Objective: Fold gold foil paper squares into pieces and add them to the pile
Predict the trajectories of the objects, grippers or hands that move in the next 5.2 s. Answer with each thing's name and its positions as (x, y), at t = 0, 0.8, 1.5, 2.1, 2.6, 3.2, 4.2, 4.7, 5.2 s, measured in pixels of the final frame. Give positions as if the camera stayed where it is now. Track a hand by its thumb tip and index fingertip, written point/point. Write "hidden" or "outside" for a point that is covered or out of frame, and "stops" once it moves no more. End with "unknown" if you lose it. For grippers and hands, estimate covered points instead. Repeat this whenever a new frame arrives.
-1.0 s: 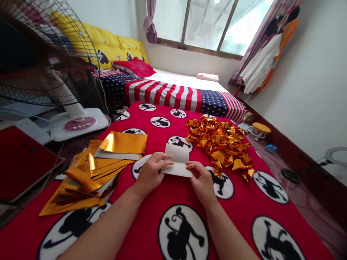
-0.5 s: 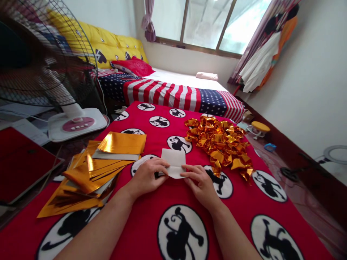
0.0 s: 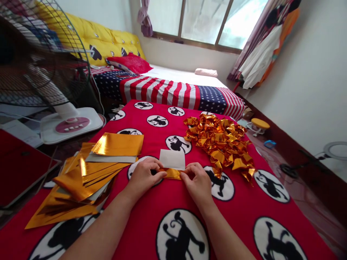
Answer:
left hand: (165, 172)/(161, 176) (162, 170)/(158, 175) (161, 168)/(159, 173) (160, 168)/(159, 173) (165, 169)/(165, 170) (164, 168)/(164, 170) (201, 209)/(200, 176) (177, 197)/(172, 167) (171, 192)/(171, 167)
right hand: (184, 172)/(185, 177) (185, 169)/(188, 176) (186, 170)/(187, 175) (186, 169)/(188, 175) (187, 169)/(186, 171) (145, 191)/(166, 160) (177, 194)/(175, 174) (176, 191)/(180, 170) (152, 198)/(164, 168)

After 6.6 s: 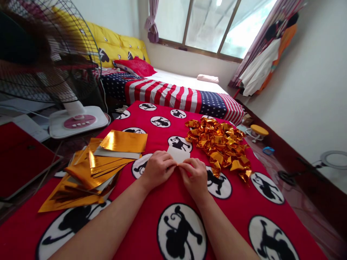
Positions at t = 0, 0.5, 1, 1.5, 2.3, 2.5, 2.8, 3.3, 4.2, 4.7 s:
gold foil paper square with white back: (178, 156) (179, 157) (176, 157) (177, 156) (184, 153) (185, 154) (178, 155) (181, 151) (179, 172) (176, 174)
left hand: (175, 164)/(176, 166) (175, 166)/(175, 168) (172, 165)/(173, 167) (169, 163)/(169, 165) (159, 158)/(161, 159) (159, 158)/(161, 158) (165, 156)/(164, 152) (168, 159)/(168, 150) (169, 159)/(169, 149) (173, 165)/(174, 158)
right hand: (181, 166)/(179, 166) (180, 168)/(179, 170) (182, 167)/(181, 170) (184, 168)/(183, 170) (192, 168)/(189, 167) (194, 167)/(190, 166) (190, 166)/(187, 167) (191, 166)/(194, 154) (191, 163)/(194, 157) (184, 168)/(186, 161)

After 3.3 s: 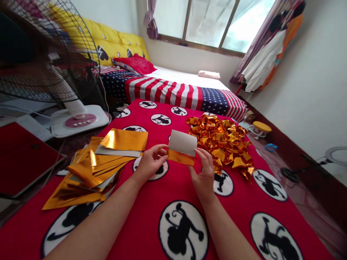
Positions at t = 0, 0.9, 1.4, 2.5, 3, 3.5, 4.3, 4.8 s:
gold foil paper square with white back: (182, 148) (180, 169) (177, 172) (176, 170) (177, 169) (177, 169) (178, 167) (179, 166)
left hand: (169, 157)/(168, 147) (170, 156)/(170, 146) (173, 163)/(174, 156) (173, 166)/(175, 160) (175, 164)/(177, 163) (174, 163)/(176, 163) (172, 162)/(172, 164) (173, 162)/(172, 162)
right hand: (192, 164)/(195, 151) (192, 160)/(195, 155) (185, 165)/(187, 158) (182, 166)/(182, 163) (180, 167)/(180, 165) (182, 167)/(182, 167) (186, 165)/(187, 166) (188, 165)/(192, 164)

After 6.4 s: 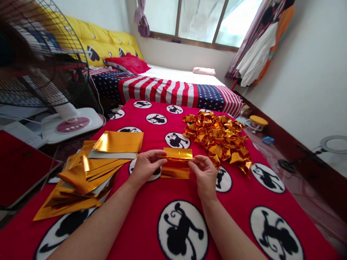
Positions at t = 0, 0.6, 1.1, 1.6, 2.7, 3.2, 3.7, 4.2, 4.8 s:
gold foil paper square with white back: (177, 163) (176, 165) (176, 167) (176, 168) (178, 171) (176, 169) (174, 170) (173, 174) (170, 168)
left hand: (169, 162)/(166, 154) (167, 160)/(166, 158) (166, 159)/(167, 159) (167, 159)/(167, 159) (170, 160)/(169, 159) (170, 158)/(169, 157) (167, 157)/(166, 158) (163, 161)/(163, 164) (159, 155)/(159, 158)
right hand: (190, 162)/(196, 159) (190, 162)/(192, 157) (190, 162)/(191, 158) (190, 161)/(191, 160) (193, 161)/(193, 162) (192, 162)/(192, 163) (189, 162)/(189, 164) (185, 165)/(184, 168) (195, 157)/(190, 159)

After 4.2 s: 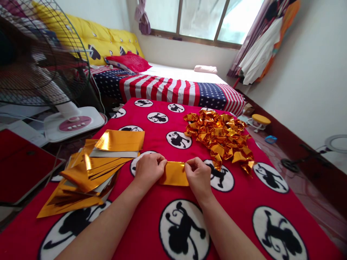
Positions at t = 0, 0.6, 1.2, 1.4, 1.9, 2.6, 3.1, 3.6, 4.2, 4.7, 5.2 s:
gold foil paper square with white back: (175, 173) (171, 167) (177, 173) (178, 172) (176, 175) (176, 176) (177, 177) (177, 175) (178, 173) (177, 175) (177, 176)
left hand: (165, 160)/(164, 163) (160, 154)/(161, 157) (170, 159)/(170, 162) (170, 159)/(170, 163) (169, 161)/(169, 164) (168, 164)/(167, 164) (176, 166)/(174, 169) (174, 166)/(175, 170) (188, 179)/(187, 165) (176, 183)/(179, 169) (173, 181)/(178, 169)
right hand: (187, 164)/(186, 167) (196, 156)/(191, 158) (180, 164)/(182, 165) (181, 164)/(184, 167) (183, 164)/(181, 165) (189, 166)/(186, 168) (187, 167)/(185, 169) (182, 179)/(174, 166) (176, 187)/(174, 167) (177, 186)/(175, 169) (184, 184)/(178, 170)

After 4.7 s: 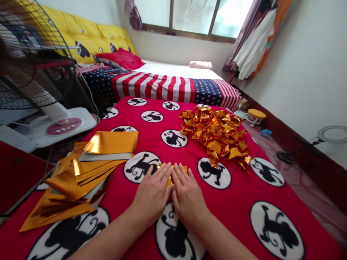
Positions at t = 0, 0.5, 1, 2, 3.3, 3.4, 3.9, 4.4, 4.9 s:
left hand: (171, 183)/(174, 169) (168, 182)/(173, 169) (170, 183)/(174, 169) (163, 178)/(168, 168) (166, 166)/(166, 167) (164, 165)/(164, 167) (161, 162)/(163, 160) (158, 160)/(159, 162) (158, 158)/(158, 159)
right hand: (173, 187)/(170, 169) (180, 184)/(173, 170) (173, 180)/(169, 166) (181, 184)/(174, 169) (173, 167)/(171, 170) (176, 167)/(173, 169) (183, 165)/(179, 166) stops

